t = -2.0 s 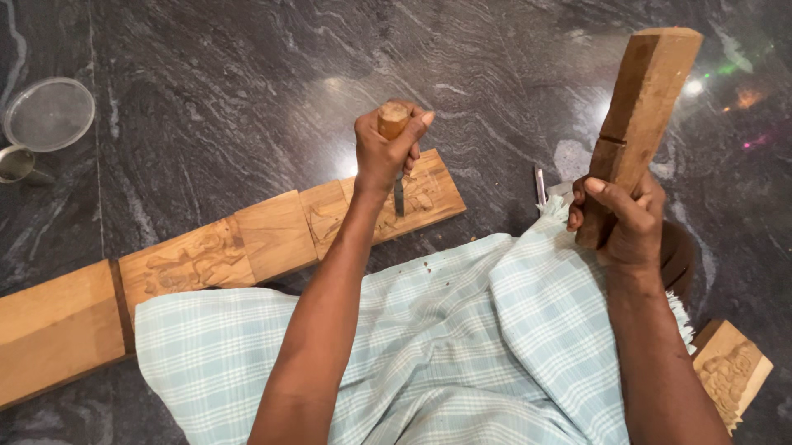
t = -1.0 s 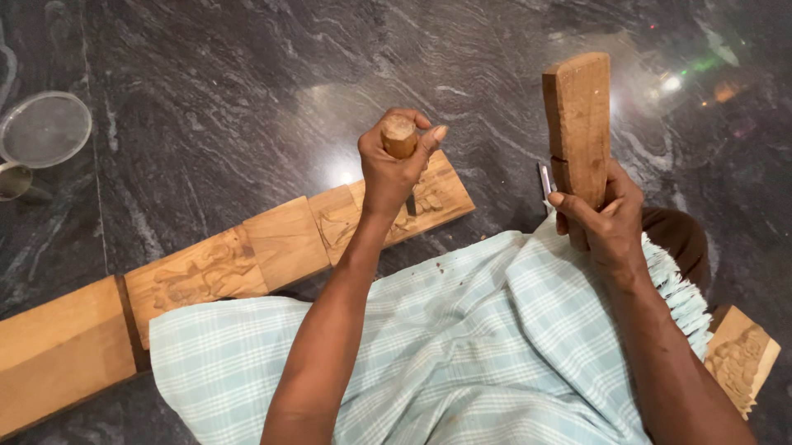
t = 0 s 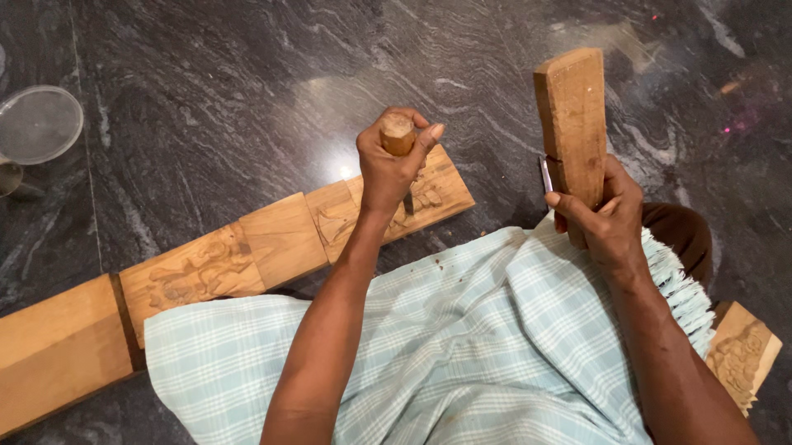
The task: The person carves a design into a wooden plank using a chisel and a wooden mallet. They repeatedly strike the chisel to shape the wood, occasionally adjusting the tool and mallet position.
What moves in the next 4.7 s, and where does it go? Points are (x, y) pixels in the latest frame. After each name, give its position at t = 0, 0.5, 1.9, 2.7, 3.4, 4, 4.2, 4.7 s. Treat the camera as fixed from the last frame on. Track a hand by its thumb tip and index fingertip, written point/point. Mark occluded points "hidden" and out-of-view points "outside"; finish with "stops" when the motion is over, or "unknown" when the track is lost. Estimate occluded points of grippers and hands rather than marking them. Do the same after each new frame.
wooden-handled chisel: (401, 157) (415, 170) (400, 170) (360, 154) (382, 169) (400, 165) (416, 169) (415, 170)
wooden block mallet: (574, 143) (475, 145) (456, 50) (606, 126) (594, 130) (580, 129) (594, 88) (450, 132)
left hand: (440, 127)/(428, 131) (446, 152)/(437, 149) (424, 147)/(419, 141) (379, 116)/(360, 107) (403, 133)/(396, 140) (427, 146)/(420, 142) (441, 157)/(430, 146) (441, 154)/(432, 153)
right hand: (550, 195)/(567, 167) (506, 180)/(526, 110) (473, 118)/(476, 78) (565, 184)/(605, 143) (560, 187)/(601, 140) (552, 190)/(604, 130) (536, 170)/(592, 126) (492, 154)/(492, 94)

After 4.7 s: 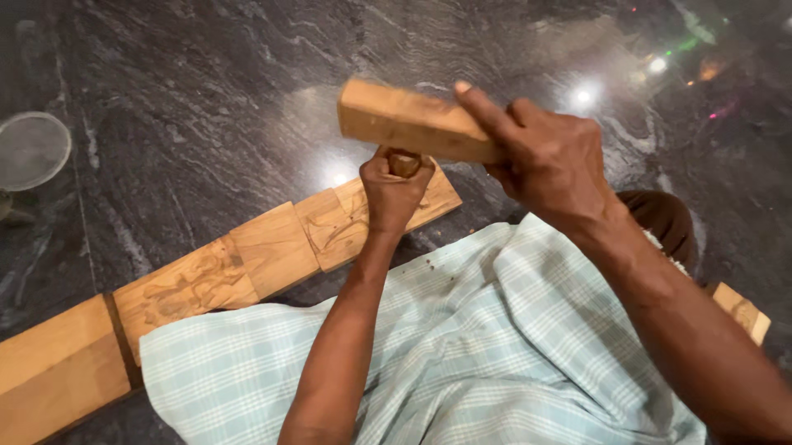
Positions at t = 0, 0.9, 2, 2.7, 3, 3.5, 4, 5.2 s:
wooden-handled chisel: (403, 168) (490, 219) (477, 212) (470, 213) (492, 217) (473, 216) stops
wooden block mallet: (433, 127) (700, 178) (580, 237) (564, 234) (590, 228) (604, 226) (571, 231) (590, 221)
left hand: (428, 151)/(419, 150) (529, 211)/(528, 210) (522, 206)/(517, 202) (516, 207)/(513, 200) (541, 218)/(539, 203) (519, 212)/(511, 212) (516, 204)/(506, 200) (512, 208)/(510, 194)
right hand: (477, 147)/(470, 88) (640, 224)/(657, 219) (560, 266)/(605, 223) (553, 268)/(586, 219) (568, 259)/(594, 215) (580, 255)/(613, 211) (554, 261)/(592, 215) (562, 253)/(589, 213)

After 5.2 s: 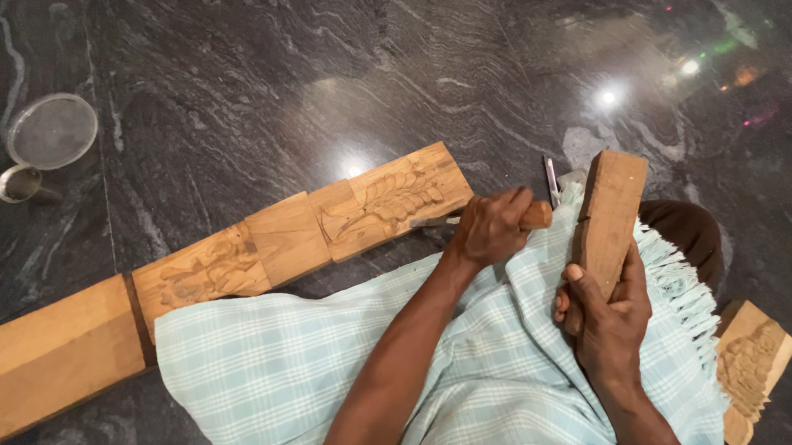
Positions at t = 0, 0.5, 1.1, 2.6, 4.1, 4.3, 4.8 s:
wooden-handled chisel: (485, 219) (474, 234) (472, 227) (469, 217) (314, 170) (322, 177) (316, 181)
wooden block mallet: (605, 237) (603, 240) (597, 237) (559, 250) (562, 217) (550, 218) (546, 217)
left hand: (525, 218)/(524, 203) (516, 232)/(515, 229) (515, 220)/(509, 220) (509, 214)/(507, 206) (319, 129)/(311, 119) (323, 135)/(317, 129) (322, 146)/(317, 136)
right hand: (574, 268)/(605, 229) (570, 268)/(598, 230) (569, 269)/(602, 226) (547, 282)/(579, 235) (550, 246)/(582, 204) (538, 249)/(570, 206) (533, 253)/(581, 208)

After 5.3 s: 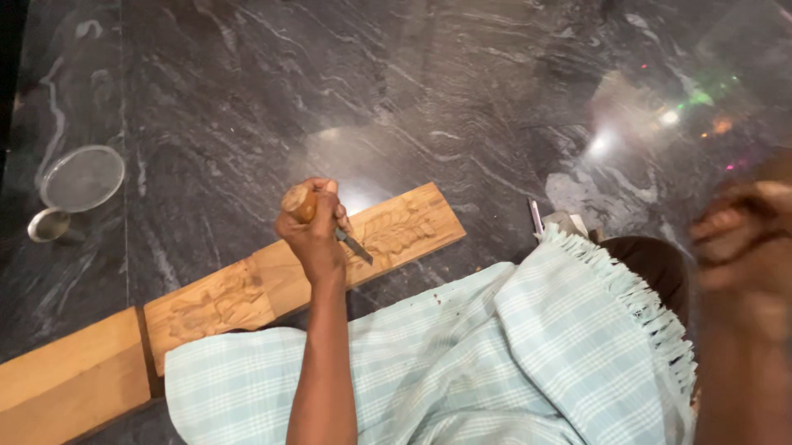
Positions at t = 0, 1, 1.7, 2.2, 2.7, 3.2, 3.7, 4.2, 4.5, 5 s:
wooden-handled chisel: (325, 224) (340, 203) (346, 207) (324, 212) (294, 204) (294, 203) (322, 213) (332, 220) (335, 222) (300, 213)
wooden block mallet: (770, 179) (652, 177) (636, 171) (626, 174) (623, 175) (617, 173) (617, 171) (612, 171) stops
left hand: (333, 187)/(328, 183) (348, 161)/(343, 157) (353, 165)/(352, 165) (328, 169)/(323, 166) (283, 164)/(264, 150) (300, 161)/(286, 144) (336, 176)/(322, 166) (343, 184)/(341, 178) (346, 186)/(343, 183) (311, 180)/(298, 173)
right hand: (694, 205)/(705, 203) (620, 205)/(622, 210) (605, 204)/(612, 205) (599, 207)/(604, 207) (596, 209)/(602, 207) (588, 205)/(594, 205) stops

